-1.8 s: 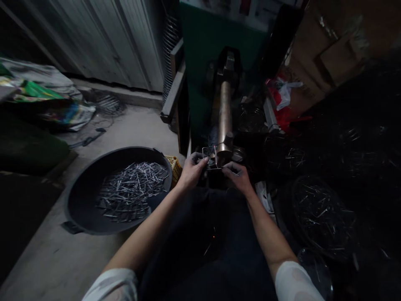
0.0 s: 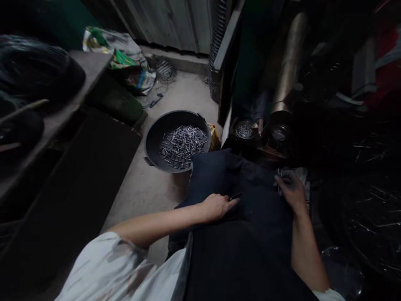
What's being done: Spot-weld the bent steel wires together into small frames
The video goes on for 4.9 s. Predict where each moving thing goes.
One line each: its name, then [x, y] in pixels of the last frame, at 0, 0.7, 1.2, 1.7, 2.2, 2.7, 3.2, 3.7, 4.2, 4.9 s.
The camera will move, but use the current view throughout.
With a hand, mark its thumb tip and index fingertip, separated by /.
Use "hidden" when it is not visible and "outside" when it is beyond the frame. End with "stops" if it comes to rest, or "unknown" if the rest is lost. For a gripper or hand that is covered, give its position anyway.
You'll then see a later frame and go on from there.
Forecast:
bent steel wire frame: [234, 197] [220, 182] [222, 172] [249, 162] [251, 151] [252, 146] [254, 132] [255, 124] [234, 135] hidden
left hand: [226, 208]/[236, 200] [222, 179]/[222, 180] [222, 180]/[218, 182] [245, 169]/[243, 162] [250, 158]/[247, 153] [250, 154]/[248, 148] [253, 139]/[250, 136] [256, 126]/[252, 125] [230, 140]/[225, 136] [246, 199]/[244, 202]
right hand: [275, 176]/[280, 177] [261, 187]/[265, 171] [245, 194]/[245, 176] [249, 180]/[251, 163] [252, 169]/[253, 152] [254, 165]/[254, 148] [262, 148]/[265, 149] [268, 135]/[266, 138] [277, 171]/[280, 158] [274, 175]/[275, 172]

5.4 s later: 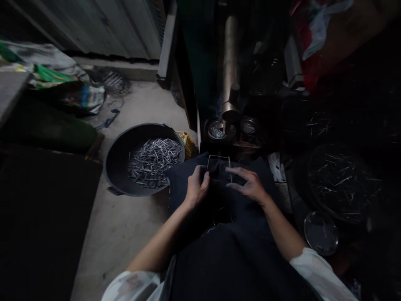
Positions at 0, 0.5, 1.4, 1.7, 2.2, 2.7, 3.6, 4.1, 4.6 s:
bent steel wire frame: [218, 168] [220, 157] [220, 147] [221, 148] [218, 126] [215, 122] hidden hidden hidden
bent steel wire frame: hidden hidden hidden hidden hidden hidden hidden [219, 192] [209, 179]
left hand: [209, 172]/[208, 173] [217, 165]/[216, 162] [218, 155]/[216, 153] [220, 155]/[217, 152] [218, 131]/[214, 132] [218, 128]/[213, 129] [232, 209]/[230, 214] [212, 202]/[215, 199] [207, 184]/[205, 183]
right hand: [229, 186]/[227, 169] [224, 175]/[222, 157] [225, 165]/[223, 148] [225, 165]/[222, 147] [234, 135]/[233, 139] [236, 137]/[236, 141] unknown

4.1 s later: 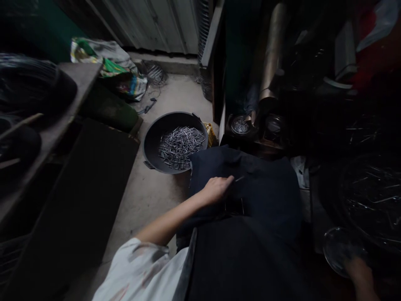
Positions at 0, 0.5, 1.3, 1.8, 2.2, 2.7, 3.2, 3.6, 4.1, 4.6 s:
bent steel wire frame: [237, 181] [230, 166] [244, 155] [244, 150] [246, 142] [247, 136] [247, 135] [249, 118] [247, 115] [240, 115]
bunch of short straight steel rods: hidden hidden [265, 172] [261, 173] [264, 166] [265, 160] [266, 157] [272, 138] [273, 135] [286, 145]
left hand: [229, 189]/[232, 187] [228, 170]/[226, 169] [242, 161]/[239, 160] [244, 157]/[241, 156] [245, 150]/[242, 149] [245, 145]/[242, 144] [246, 141]/[242, 140] [249, 120]/[244, 122] [249, 118]/[243, 119] [241, 121]/[235, 122]

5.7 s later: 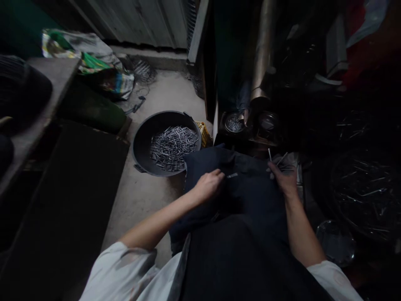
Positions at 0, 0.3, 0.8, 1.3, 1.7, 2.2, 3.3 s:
bent steel wire frame: [230, 176] [235, 157] [240, 147] [242, 134] [242, 132] [242, 125] [218, 121]
bunch of short straight steel rods: [279, 162] [251, 180] [255, 172] [259, 163] [260, 160] [261, 148] [290, 161]
left hand: [222, 184]/[223, 185] [228, 161]/[224, 163] [237, 155]/[232, 159] [240, 145]/[235, 149] [239, 142]/[236, 147] [240, 132]/[234, 136] [215, 125]/[211, 128]
right hand: [268, 162]/[271, 165] [241, 178]/[239, 166] [243, 170]/[239, 159] [247, 160]/[242, 149] [247, 158]/[242, 146] [248, 146]/[249, 137] [272, 158]/[270, 155]

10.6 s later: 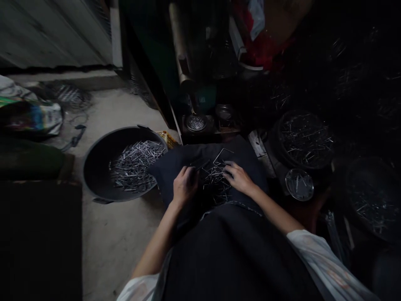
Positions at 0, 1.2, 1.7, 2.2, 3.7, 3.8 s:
bunch of short straight steel rods: hidden hidden [308, 168] [252, 142] [216, 143] [216, 143]
left hand: [199, 171]/[199, 170] [210, 165]/[202, 167] unknown
right hand: [224, 174]/[222, 172] [298, 183]/[302, 183] [302, 166]/[302, 167] [248, 146]/[250, 147] [206, 147]/[198, 139] [206, 147]/[198, 138]

